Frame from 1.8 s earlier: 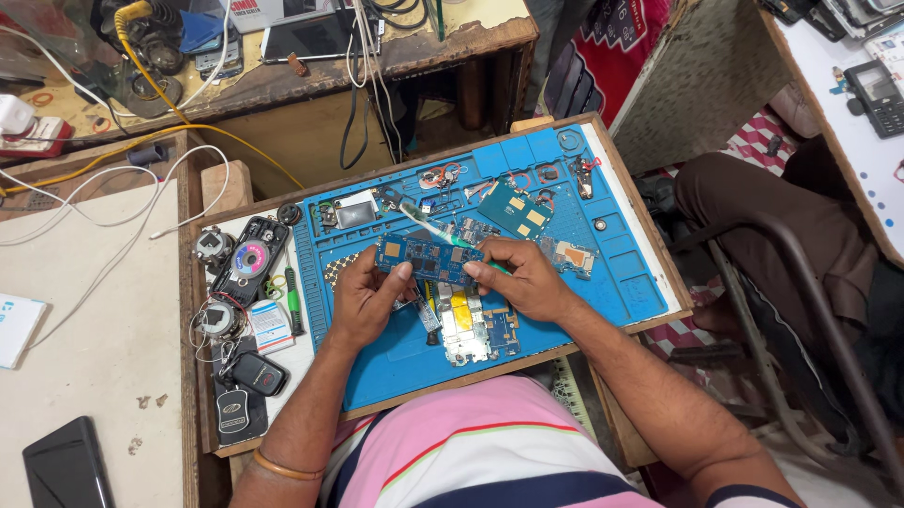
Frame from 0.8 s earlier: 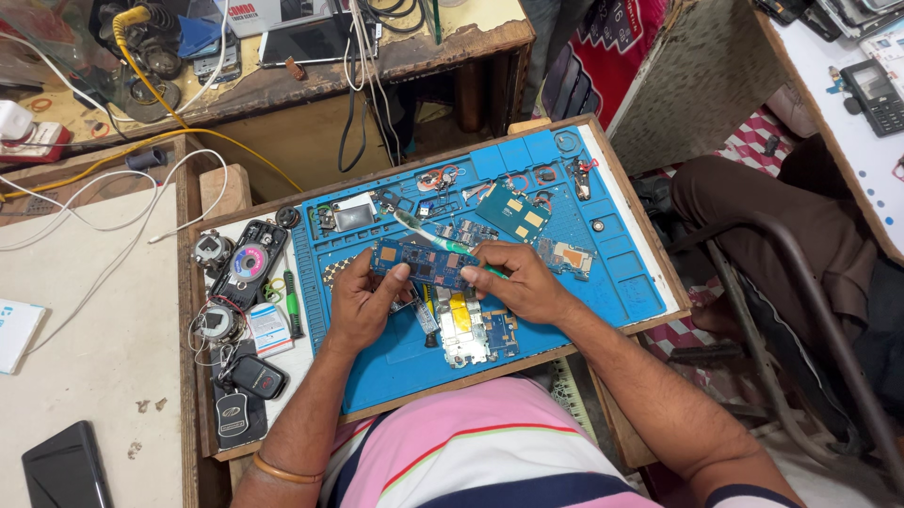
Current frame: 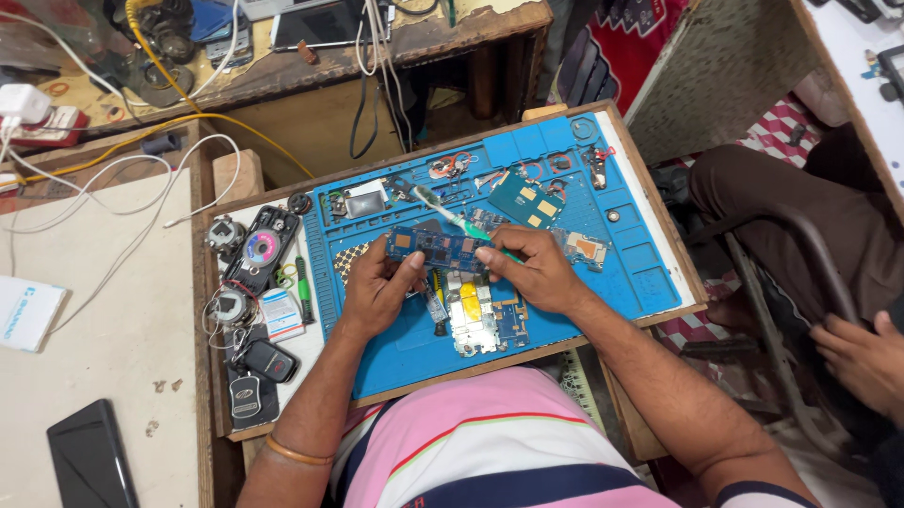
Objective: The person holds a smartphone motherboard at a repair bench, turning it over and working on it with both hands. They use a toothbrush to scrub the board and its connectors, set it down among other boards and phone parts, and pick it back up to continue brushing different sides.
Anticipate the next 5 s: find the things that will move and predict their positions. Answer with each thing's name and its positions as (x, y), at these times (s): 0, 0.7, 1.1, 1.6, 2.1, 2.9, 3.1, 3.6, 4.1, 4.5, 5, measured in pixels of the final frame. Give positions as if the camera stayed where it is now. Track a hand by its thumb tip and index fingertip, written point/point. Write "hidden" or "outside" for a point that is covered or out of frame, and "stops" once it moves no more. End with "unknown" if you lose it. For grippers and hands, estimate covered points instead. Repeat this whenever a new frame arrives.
green and white toothbrush: (468, 227) (470, 223) (465, 230) (471, 256) (466, 232) (470, 209) (472, 207) (469, 210) (463, 219) (463, 219) (461, 228)
left hand: (419, 256)/(421, 248) (420, 260)/(424, 244) (417, 260)/(422, 244) (418, 254)/(421, 245) (422, 257)/(425, 247) (411, 244)/(419, 238) (411, 245)/(419, 238) (418, 257)/(405, 210) (415, 270)/(413, 229) (423, 276)/(416, 233) (429, 282)/(424, 256)
right hand: (481, 256)/(493, 273) (486, 251)/(495, 266) (480, 264)/(488, 277) (476, 276)/(477, 280) (477, 261)/(484, 273) (464, 290)/(464, 232) (462, 289)/(466, 229) (466, 288)/(464, 236) (466, 300)/(459, 245) (463, 297)/(459, 244) (471, 282)/(467, 257)

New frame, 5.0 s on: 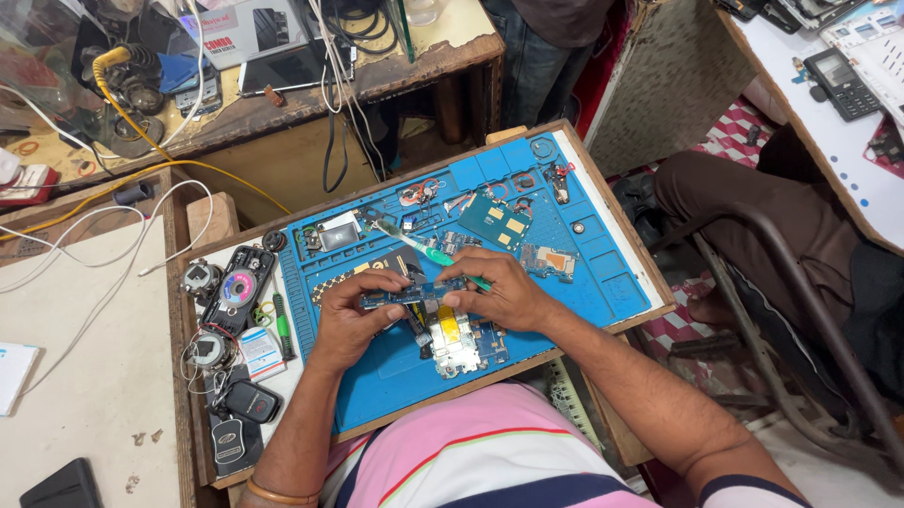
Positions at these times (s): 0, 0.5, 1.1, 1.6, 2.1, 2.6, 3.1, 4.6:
green and white toothbrush: (432, 254) (429, 261) (432, 265) (432, 256) (432, 257) (431, 259) (428, 273) (440, 272)
left hand: (406, 309)/(399, 284) (396, 290)/(391, 277) (386, 278)/(383, 276) (388, 282)/(378, 267) (388, 284)/(381, 270) (382, 280)/(381, 265) (377, 275)/(383, 275) (380, 279)/(379, 244)
right hand: (446, 306)/(441, 281) (446, 308)/(440, 291) (452, 302)/(448, 290) (452, 295)/(449, 285) (449, 294)/(449, 287) (449, 296)/(449, 288) (450, 315)/(447, 298) (452, 317)/(450, 301)

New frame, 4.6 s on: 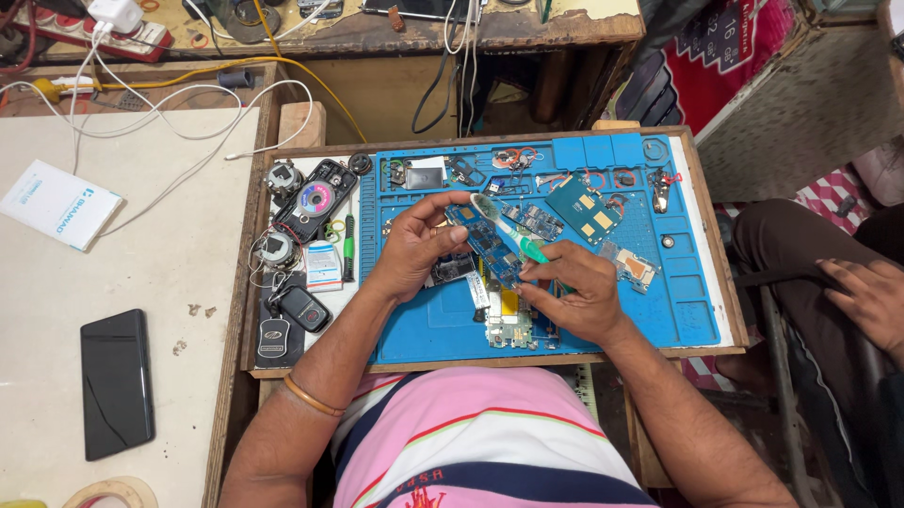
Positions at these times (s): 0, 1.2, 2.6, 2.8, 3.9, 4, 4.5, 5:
green and white toothbrush: (523, 243) (536, 231) (527, 235) (527, 236) (510, 243) (510, 240) (525, 216) (536, 207)
left hand: (463, 231)/(468, 198) (464, 231)/(469, 203) (455, 239)/(454, 195) (452, 239)/(450, 194) (439, 215)/(450, 189) (438, 214)/(450, 188) (448, 224)/(457, 194) (456, 228)/(463, 193)
right hand: (521, 290)/(524, 274) (530, 277)/(533, 263) (533, 274)/(526, 259) (531, 276)/(526, 261) (513, 287)/(515, 271) (514, 287)/(514, 268) (505, 297)/(514, 232) (507, 283)/(527, 230)

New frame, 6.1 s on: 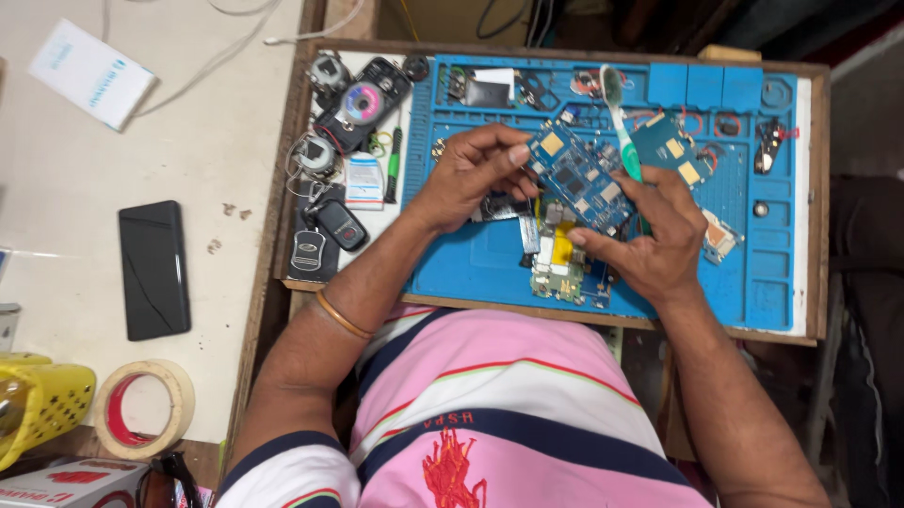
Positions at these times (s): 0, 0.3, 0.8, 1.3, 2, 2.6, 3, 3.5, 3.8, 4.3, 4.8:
blue smartphone motherboard: (581, 178) (578, 176) (563, 200) (561, 192) (643, 141) (663, 143) (682, 145) (677, 150) (665, 145) stops
green and white toothbrush: (627, 148) (621, 150) (599, 161) (597, 154) (703, 129) (723, 136) (736, 146) (728, 158) (728, 130) stops
light blue board with two silver slots: (504, 205) (504, 205) (504, 205) (504, 205) (504, 205) (454, 191) (433, 180) (444, 181) stops
board with silver shields and yellow tape: (561, 257) (561, 257) (561, 257) (561, 257) (561, 257) (561, 257) (561, 257) (562, 266) (536, 245) (541, 259) (541, 259)
small glue tube with black cap: (530, 237) (530, 237) (530, 237) (530, 237) (530, 237) (467, 233) (463, 250) hidden hidden hidden hidden
left hand: (519, 150)/(535, 147) (522, 150)/(534, 148) (531, 201)/(547, 151) (535, 205)/(546, 154) (496, 126)/(484, 89) (440, 224)/(475, 161) (513, 219)/(533, 177) (548, 327)/(576, 212) (512, 300)/(548, 181) (563, 164)/(603, 146) (613, 203)/(601, 158)
right hand: (571, 236)/(617, 178) (571, 236)/(612, 177) (572, 256)/(594, 190) (574, 238)/(588, 181) (645, 189)/(673, 159) (669, 195)/(691, 164) (689, 190)/(703, 158) (685, 192)/(698, 160) (672, 187)/(697, 157) (664, 185)/(691, 153) (657, 186)/(689, 151)

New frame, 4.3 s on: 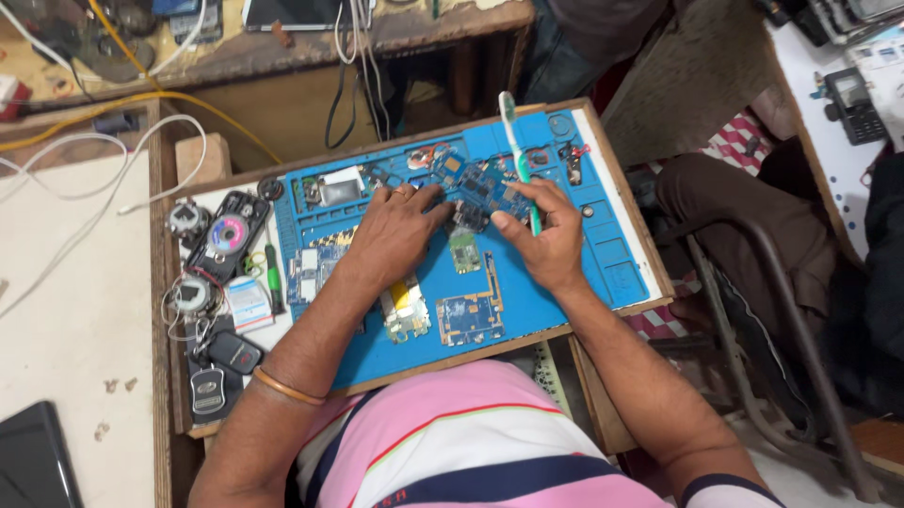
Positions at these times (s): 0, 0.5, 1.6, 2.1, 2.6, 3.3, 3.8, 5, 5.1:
blue smartphone motherboard: (480, 183) (478, 186) (481, 189) (581, 15) (550, 17) (494, 200) (498, 196) (492, 201) (487, 214)
green and white toothbrush: (521, 162) (518, 163) (518, 164) (616, 33) (577, 25) (535, 169) (537, 167) (529, 169) (512, 179)
small green circuit board: (465, 250) (470, 255) hidden (466, 249) (463, 253) (454, 247) (433, 228) (419, 246) (409, 243)
small narrow dark blue circuit board: (470, 216) (470, 216) (470, 216) (470, 216) (470, 216) (470, 216) (472, 233) (457, 244) (454, 257)
left hand: (422, 226)/(448, 202) (474, 243)/(451, 211) (489, 266)/(474, 218) (475, 264)/(464, 226) (465, 265)/(467, 233) (449, 263)/(453, 231) (429, 242)/(434, 193) (421, 238)/(432, 193) (408, 237)/(406, 181)
right hand: (495, 219)/(507, 187) (490, 221)/(504, 187) (493, 224)/(506, 191) (563, 14)/(584, 8) (529, 6)/(550, 4) (504, 233)/(526, 195) (502, 225)/(527, 187) (496, 234)/(521, 195) (487, 248)/(510, 203)

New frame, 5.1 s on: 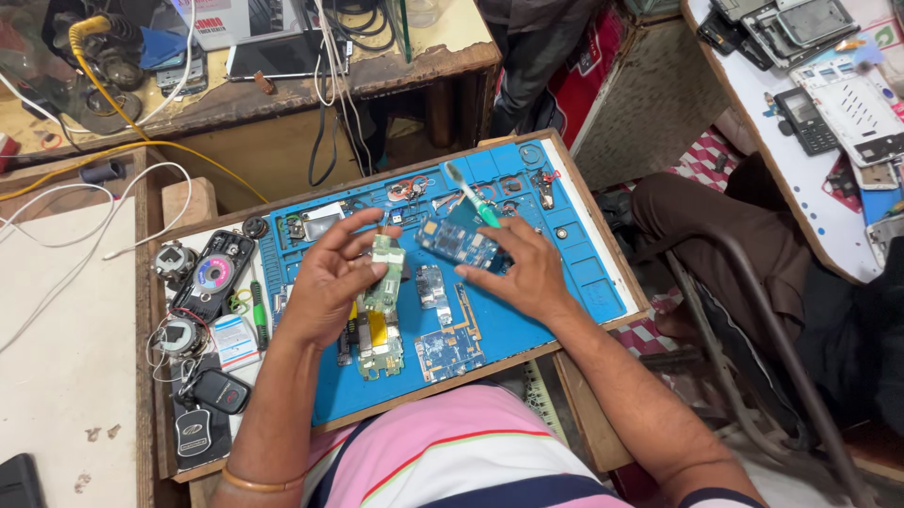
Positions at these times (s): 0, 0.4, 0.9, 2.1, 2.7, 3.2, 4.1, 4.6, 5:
blue smartphone motherboard: (462, 243) (437, 252) (448, 253) stops
green and white toothbrush: (482, 209) (432, 243) (408, 279) (418, 272) stops
small green circuit board: (383, 275) (399, 286) (396, 298) (408, 296) (407, 296) (411, 293) (412, 295) (410, 291) (403, 286)
left hand: (382, 269)/(378, 216) (389, 279)/(363, 223) (371, 282)/(348, 237) (369, 283)/(367, 281) (369, 282)/(371, 280) (366, 275)/(370, 275) (378, 285)/(381, 282) (385, 287)/(385, 282) (376, 281)/(376, 279)
right hand: (461, 276)/(481, 231) (432, 302)/(434, 269) (415, 312)/(418, 310) (427, 301)/(432, 305) (426, 305)/(432, 307) (430, 299)/(432, 307) (432, 304)/(433, 309) (427, 309)/(427, 305) (426, 311)/(423, 302)

